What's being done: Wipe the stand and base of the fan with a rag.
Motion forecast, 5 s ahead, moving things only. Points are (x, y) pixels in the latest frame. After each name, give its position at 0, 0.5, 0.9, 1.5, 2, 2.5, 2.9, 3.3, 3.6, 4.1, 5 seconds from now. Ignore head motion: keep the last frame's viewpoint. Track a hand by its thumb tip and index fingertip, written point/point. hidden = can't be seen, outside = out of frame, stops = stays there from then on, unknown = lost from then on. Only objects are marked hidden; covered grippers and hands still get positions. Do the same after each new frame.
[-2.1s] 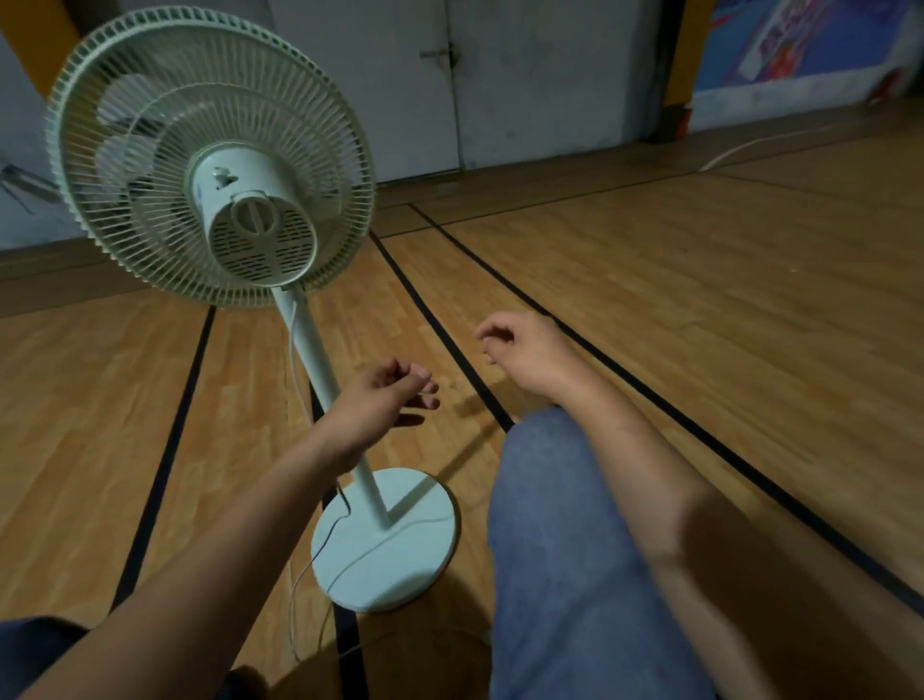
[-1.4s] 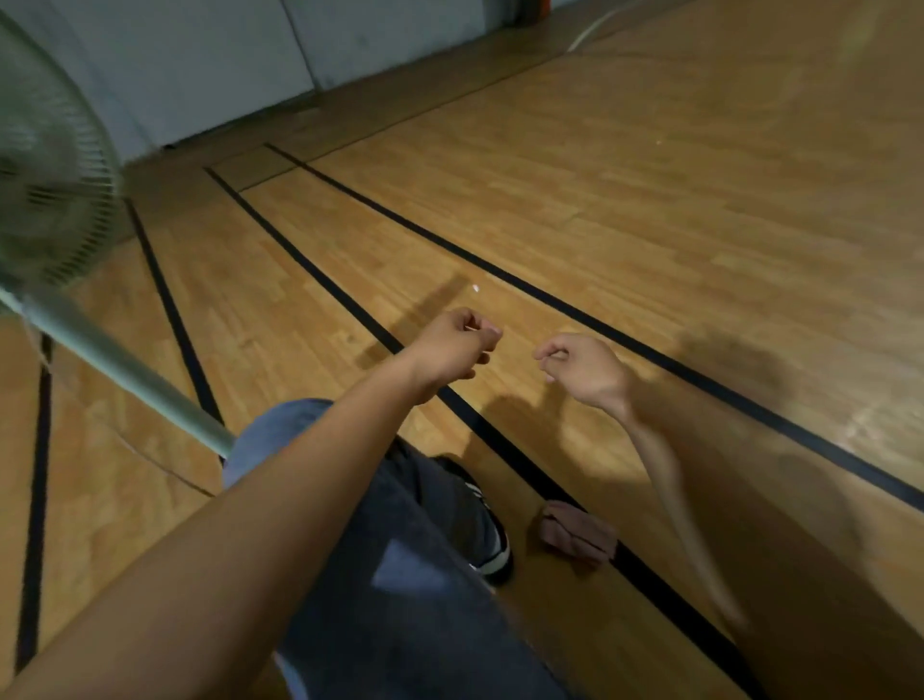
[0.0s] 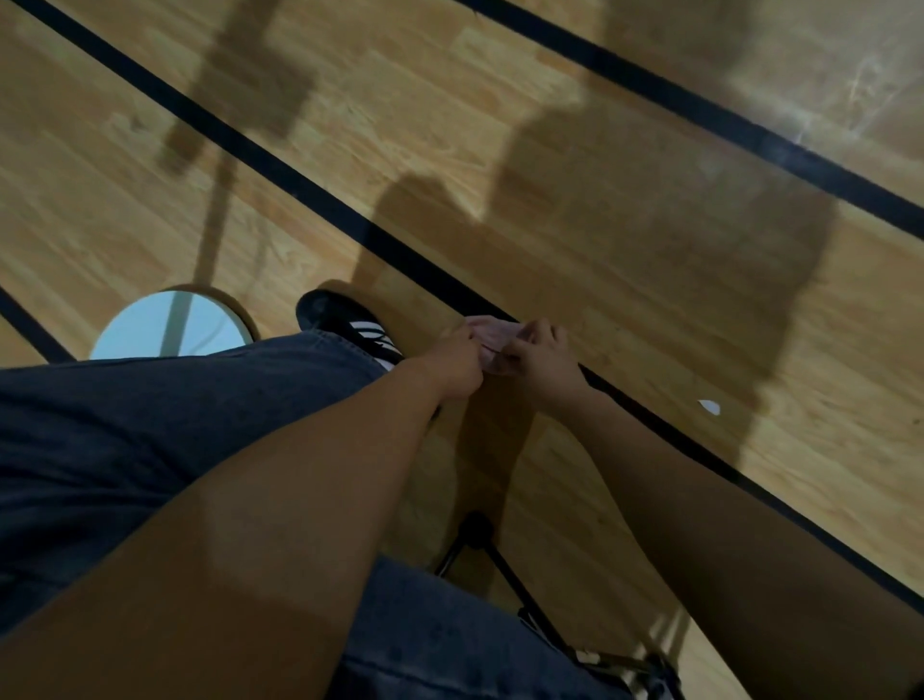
pink rag: (494, 342) (496, 344) (490, 347) (474, 354) (410, 327) hidden hidden hidden hidden hidden hidden
white fan power cord: outside outside outside outside outside outside outside outside outside outside (45, 459)
left hand: (472, 357)/(474, 343) (470, 371)/(478, 360) (468, 380)/(475, 363) (456, 357)/(447, 373) (339, 309)/(356, 309) outside unknown
right hand: (499, 364)/(502, 362) (512, 378)/(506, 356) (508, 385)/(498, 359) (499, 362)/(495, 336) (445, 331)/(443, 327) (22, 177)/outside unknown

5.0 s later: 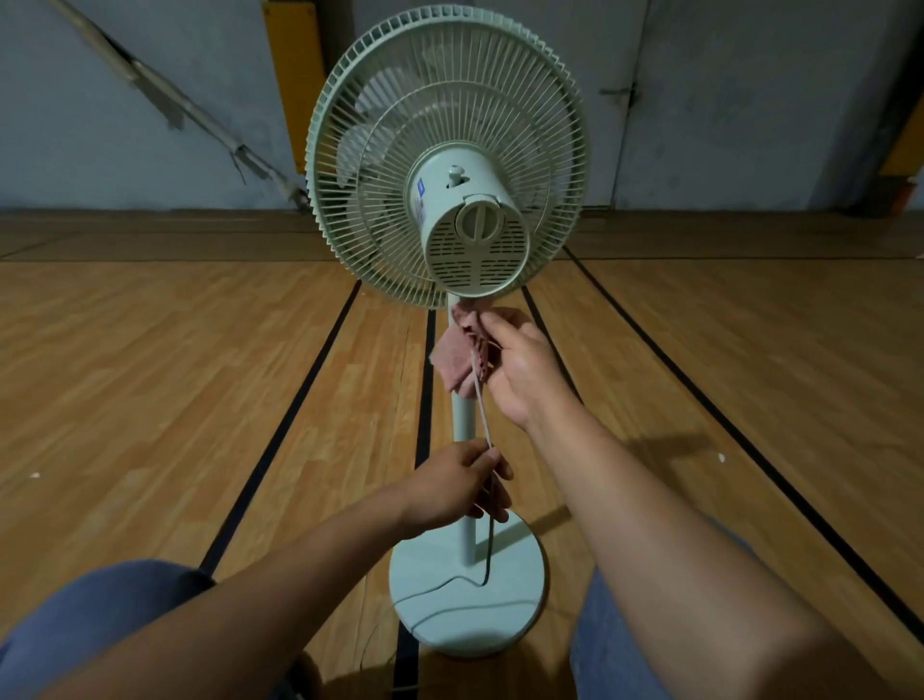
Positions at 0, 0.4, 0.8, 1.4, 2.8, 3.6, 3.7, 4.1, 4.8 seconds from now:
pink rag: (463, 351) (454, 356) (466, 365) (482, 450) (456, 496) (460, 376) (460, 396) (459, 479) (468, 353)
white fan power cord: (488, 566) (478, 579) (471, 592) (453, 586) (433, 613) (432, 623) (433, 623) (430, 615) (434, 628)
left hand: (491, 447)/(504, 477) (497, 469)/(504, 503) (495, 490)/(501, 526) (482, 500)/(489, 538) (455, 552)/(455, 589) (462, 566)/(455, 602) (462, 568)/(454, 600) (450, 567)/(452, 592) (464, 573)/(462, 605)
right hand: (481, 314)/(474, 322) (470, 312)/(458, 331) (482, 331)/(468, 340) (490, 425)/(480, 435) (459, 475)/(456, 487) (471, 356)/(468, 363) (469, 377)/(467, 386) (460, 459)/(459, 472) (480, 331)/(475, 340)

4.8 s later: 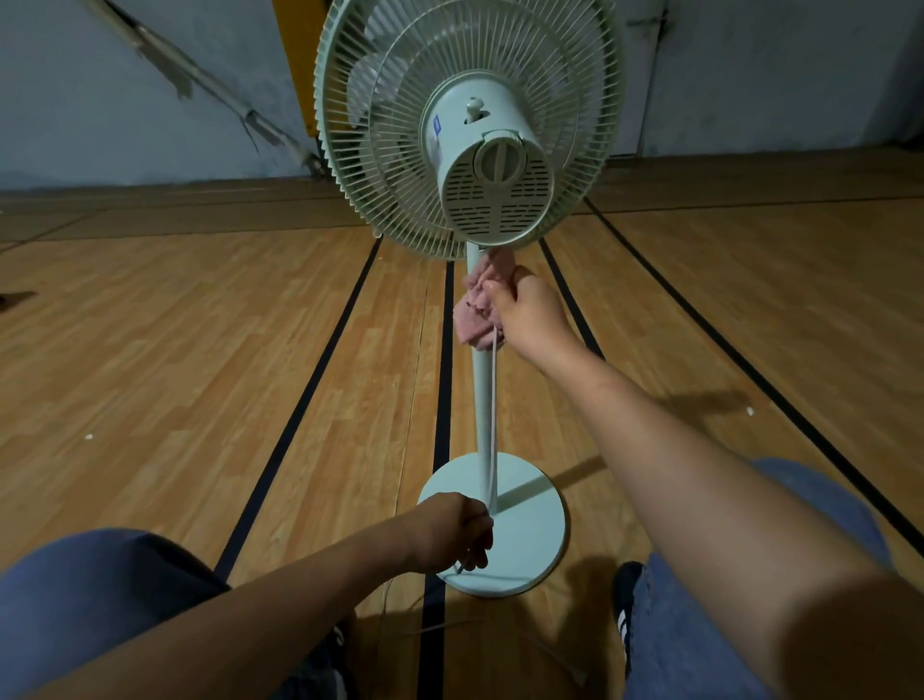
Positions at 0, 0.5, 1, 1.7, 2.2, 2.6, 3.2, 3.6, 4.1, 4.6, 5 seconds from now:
pink rag: (481, 302) (478, 399) (492, 465) (512, 487) (500, 481) (495, 498) (505, 505) (501, 482) (484, 507) (488, 513) (483, 504)
white fan power cord: (458, 569) (457, 502) (502, 531) (511, 553) (490, 465) (469, 436) (445, 414) (422, 380) (386, 355) (340, 328) (368, 368)
left hand: (483, 515)/(481, 545) (437, 410)/(440, 425) (496, 372)/(491, 391) (441, 374)/(444, 385) (471, 393)/(466, 412) (439, 359)/(440, 377) (404, 317)/(418, 351) (474, 405)/(461, 409) (418, 361)/(419, 386) (349, 310)/(366, 335) (470, 393)/(463, 409)
right hand: (492, 278)/(487, 288) (478, 390)/(478, 397) (501, 453)/(490, 451) (506, 472)/(500, 475) (492, 460)/(489, 472) (485, 478)/(483, 484) (490, 483)/(482, 486) (490, 456)/(480, 462) (473, 482)/(459, 485) (478, 487)/(467, 486) (471, 479)/(462, 480)

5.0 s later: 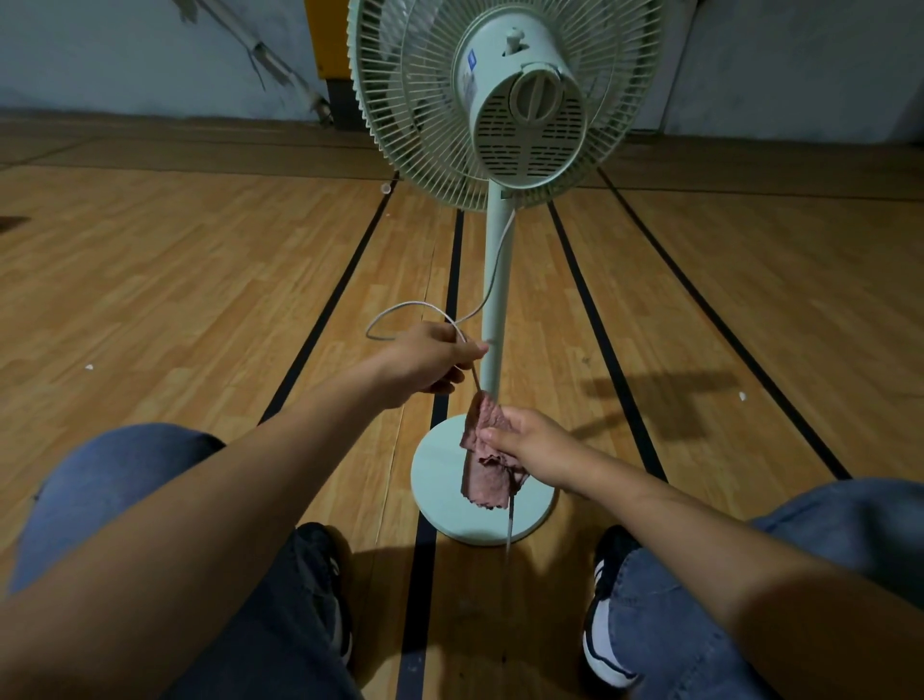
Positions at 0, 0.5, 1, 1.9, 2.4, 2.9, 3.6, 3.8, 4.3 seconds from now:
pink rag: (489, 452) (481, 449) (475, 474) (482, 466) (482, 470) (486, 458) (488, 490) (493, 503) (494, 466)
white fan power cord: (387, 312) (331, 304) (280, 296) (386, 319) (405, 316) (386, 311) (353, 367) (336, 371) (375, 414)
left hand: (487, 345)/(477, 360) (456, 319)/(455, 350) (376, 258)/(392, 284) (460, 340)/(464, 357) (459, 340)/(463, 359) (438, 318)/(450, 339) (357, 277)/(375, 290) (318, 276)/(340, 277) (441, 328)/(440, 368)
right hand: (480, 428)/(470, 428) (476, 426)/(464, 425) (465, 452)/(460, 455) (471, 441)/(470, 444) (454, 432)/(467, 449) (463, 423)/(469, 438) (460, 461)/(464, 473) (464, 474)/(478, 486) (472, 431)/(464, 440)

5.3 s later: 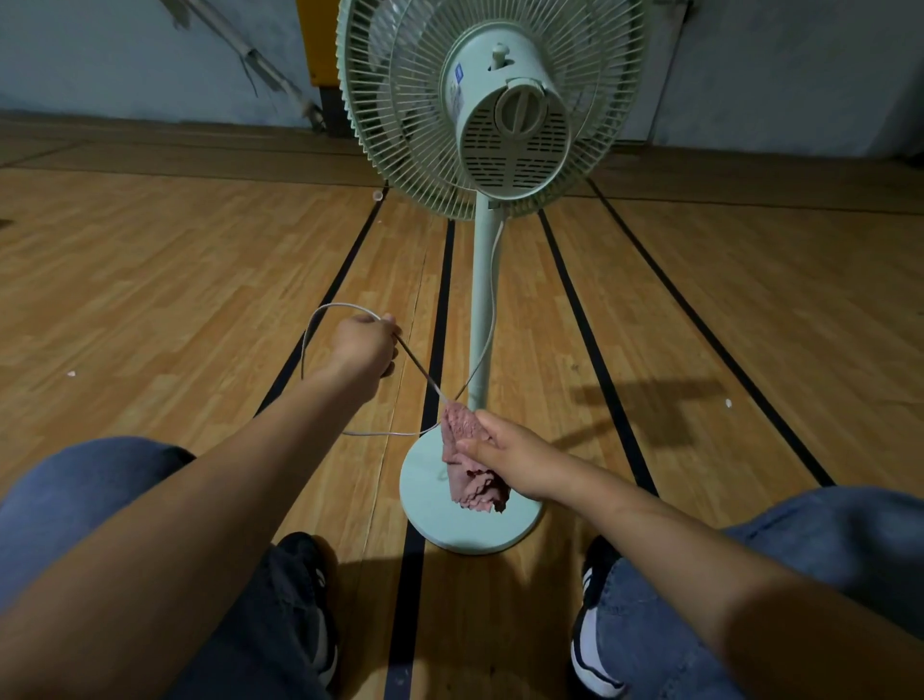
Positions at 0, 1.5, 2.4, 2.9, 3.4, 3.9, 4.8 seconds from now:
pink rag: (472, 458) (487, 425) (483, 443) (492, 408) (519, 417) (528, 410) (487, 404)
white fan power cord: (349, 433) (335, 473) (367, 488) (373, 483) (390, 512) (451, 489) (420, 489)
left hand: (387, 318)/(397, 332) (413, 331)/(414, 346) (433, 340)/(437, 353) (414, 349)/(420, 365) (411, 386)/(418, 402) (433, 466)/(437, 489) (476, 386)/(479, 397)
right hand: (457, 437)/(450, 433) (496, 406)/(472, 404) (466, 439)/(455, 432) (490, 389)/(476, 398) (514, 392)/(517, 409) (521, 383)/(514, 396) (521, 372)/(492, 381)

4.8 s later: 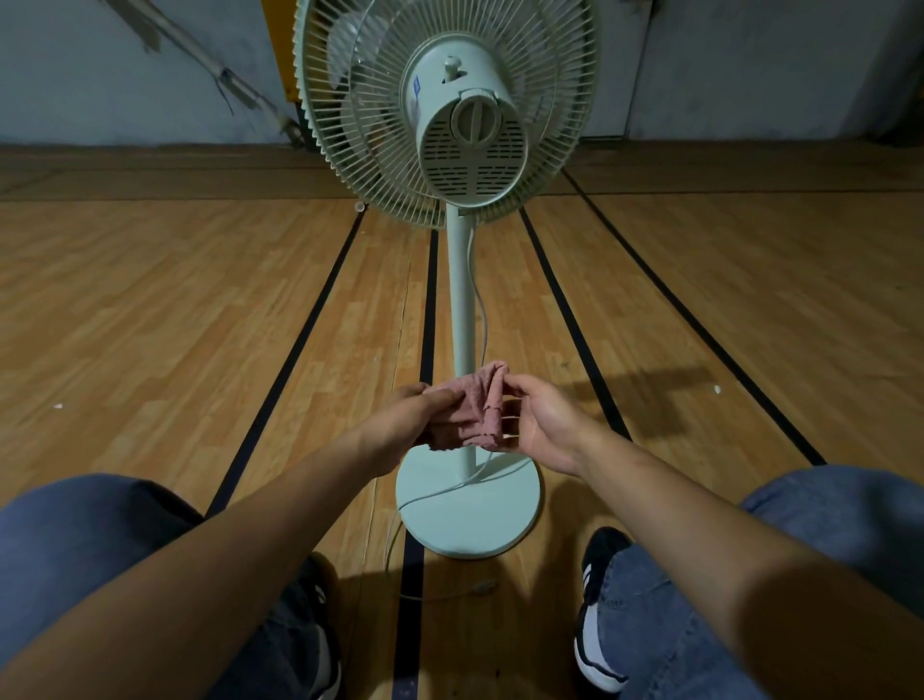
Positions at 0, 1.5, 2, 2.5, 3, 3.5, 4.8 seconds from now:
pink rag: (471, 408) (471, 445) (481, 437) (476, 411) (521, 332) (531, 41) (477, 57)
left hand: (458, 391)/(463, 402) (446, 391)/(447, 399) (469, 407)/(489, 418) (466, 393)/(464, 400) (444, 315)/(451, 327) (415, 96)/(452, 170) (436, 98)/(475, 128)
right hand: (502, 375)/(474, 386) (492, 402)/(496, 416) (476, 384)/(484, 409) (493, 366)/(491, 374) (530, 296)/(522, 290) (531, 15)/outside (484, 67)/(480, 77)

